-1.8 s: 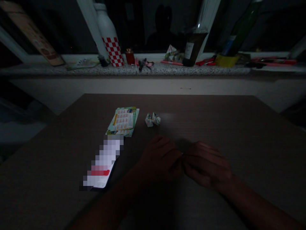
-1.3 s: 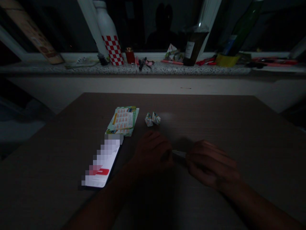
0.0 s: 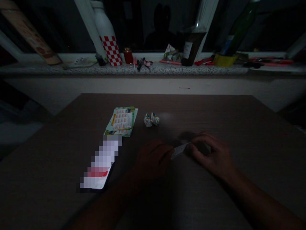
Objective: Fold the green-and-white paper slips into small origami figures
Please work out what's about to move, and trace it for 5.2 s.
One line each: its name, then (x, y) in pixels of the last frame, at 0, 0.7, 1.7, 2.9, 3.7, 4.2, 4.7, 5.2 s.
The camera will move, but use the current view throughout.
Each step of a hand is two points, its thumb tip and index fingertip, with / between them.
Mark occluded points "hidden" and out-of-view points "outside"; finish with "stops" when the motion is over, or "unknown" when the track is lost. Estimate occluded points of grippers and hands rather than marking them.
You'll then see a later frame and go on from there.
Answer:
green-and-white folded paper slip: (180, 150) (176, 149) (173, 145) (180, 161) (180, 157) (180, 158) (180, 158) (178, 156)
left hand: (171, 152)/(173, 151) (177, 159)/(178, 153) (170, 146)/(172, 141) (178, 157)/(178, 156) (177, 153)/(177, 156) (177, 153)/(177, 154) stops
right hand: (191, 146)/(191, 144) (184, 149)/(187, 133) (189, 146)/(186, 139) (177, 166)/(182, 166) (179, 157)/(182, 149) (179, 157)/(181, 148) (180, 156)/(181, 147) (179, 154)/(180, 146)

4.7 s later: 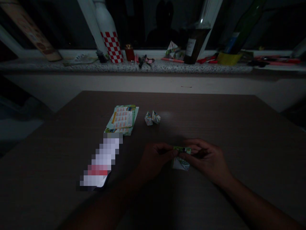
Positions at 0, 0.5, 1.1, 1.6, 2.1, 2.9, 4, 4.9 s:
green-and-white folded paper slip: (181, 158) (180, 155) (179, 155) (176, 152) (175, 151) (174, 150) (171, 146) (181, 146)
left hand: (178, 152)/(178, 154) (177, 150)/(176, 153) (176, 150)/(176, 152) (173, 147)/(173, 149) (171, 145)/(171, 148) (170, 143)/(169, 145) (167, 139)/(165, 141) (173, 148)/(171, 155)
right hand: (181, 155)/(183, 146) (180, 154)/(181, 145) (182, 152)/(184, 152) (182, 151)/(181, 151) (182, 151)/(181, 154) (180, 153)/(181, 159) (178, 153)/(179, 161) (191, 142)/(193, 148)

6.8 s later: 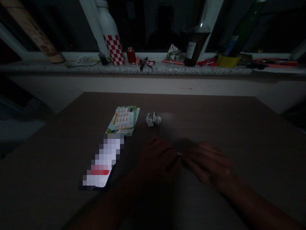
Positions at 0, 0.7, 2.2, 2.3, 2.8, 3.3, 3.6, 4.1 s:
green-and-white folded paper slip: (180, 154) (176, 152) (186, 157) (186, 157) (180, 150) (185, 151) (189, 153) (183, 150)
left hand: (178, 158)/(177, 158) (170, 148)/(168, 152) (183, 163)/(184, 162) (183, 164)/(184, 162) (173, 151)/(174, 151) (176, 155)/(176, 153) (179, 157)/(182, 157) (176, 157)/(181, 158)
right hand: (187, 160)/(183, 159) (189, 162)/(184, 162) (189, 156)/(189, 158) (188, 156)/(188, 158) (192, 149)/(190, 148) (187, 152)/(188, 153) (185, 154)/(185, 156) (192, 146)/(187, 145)

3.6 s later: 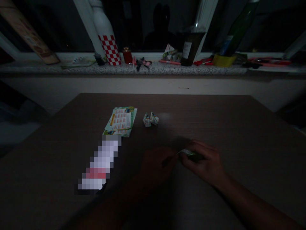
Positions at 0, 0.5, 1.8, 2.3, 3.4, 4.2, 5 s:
green-and-white folded paper slip: (186, 153) (180, 150) (185, 149) (180, 145) (180, 147) (182, 151) (176, 156)
left hand: (176, 158)/(179, 157) (173, 157)/(178, 158) (172, 155)/(175, 154) (172, 152)/(168, 159) (174, 153)/(177, 150) (177, 162)/(181, 161) (171, 169)/(174, 168)
right hand: (182, 153)/(182, 156) (189, 145)/(184, 144) (181, 152)/(185, 132) (185, 146)/(189, 130) (181, 150)/(181, 134) (182, 157)/(177, 138) (180, 163)/(176, 154)

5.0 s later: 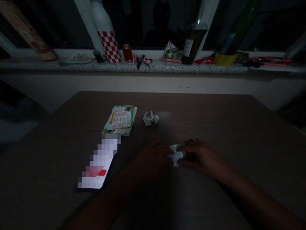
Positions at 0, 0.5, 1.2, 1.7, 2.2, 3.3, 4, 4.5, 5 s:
left hand: (172, 167)/(174, 167) (171, 160)/(173, 159) (171, 154)/(169, 155) (170, 156)/(169, 156) (170, 155)/(168, 156) (169, 155)/(169, 155) (170, 153)/(166, 153) stops
right hand: (181, 162)/(176, 153) (181, 161)/(176, 154) (183, 153)/(177, 143) (180, 151)/(174, 141) (181, 150)/(175, 142) (178, 161)/(175, 157) (178, 161)/(176, 158) (180, 161)/(176, 157) (181, 162)/(174, 153)

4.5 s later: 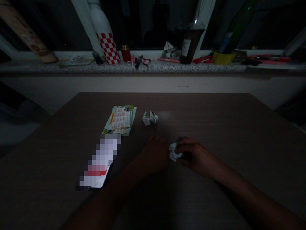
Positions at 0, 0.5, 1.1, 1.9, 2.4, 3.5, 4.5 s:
green-and-white folded paper slip: (174, 152) (174, 152) (174, 153) (174, 153) (174, 153) (173, 152) (171, 146)
right hand: (179, 160)/(175, 156) (180, 161)/(173, 152) (179, 160)/(170, 154) (179, 159)/(171, 153) (178, 161)/(170, 153) (179, 161)/(170, 153) (177, 154)/(172, 155)

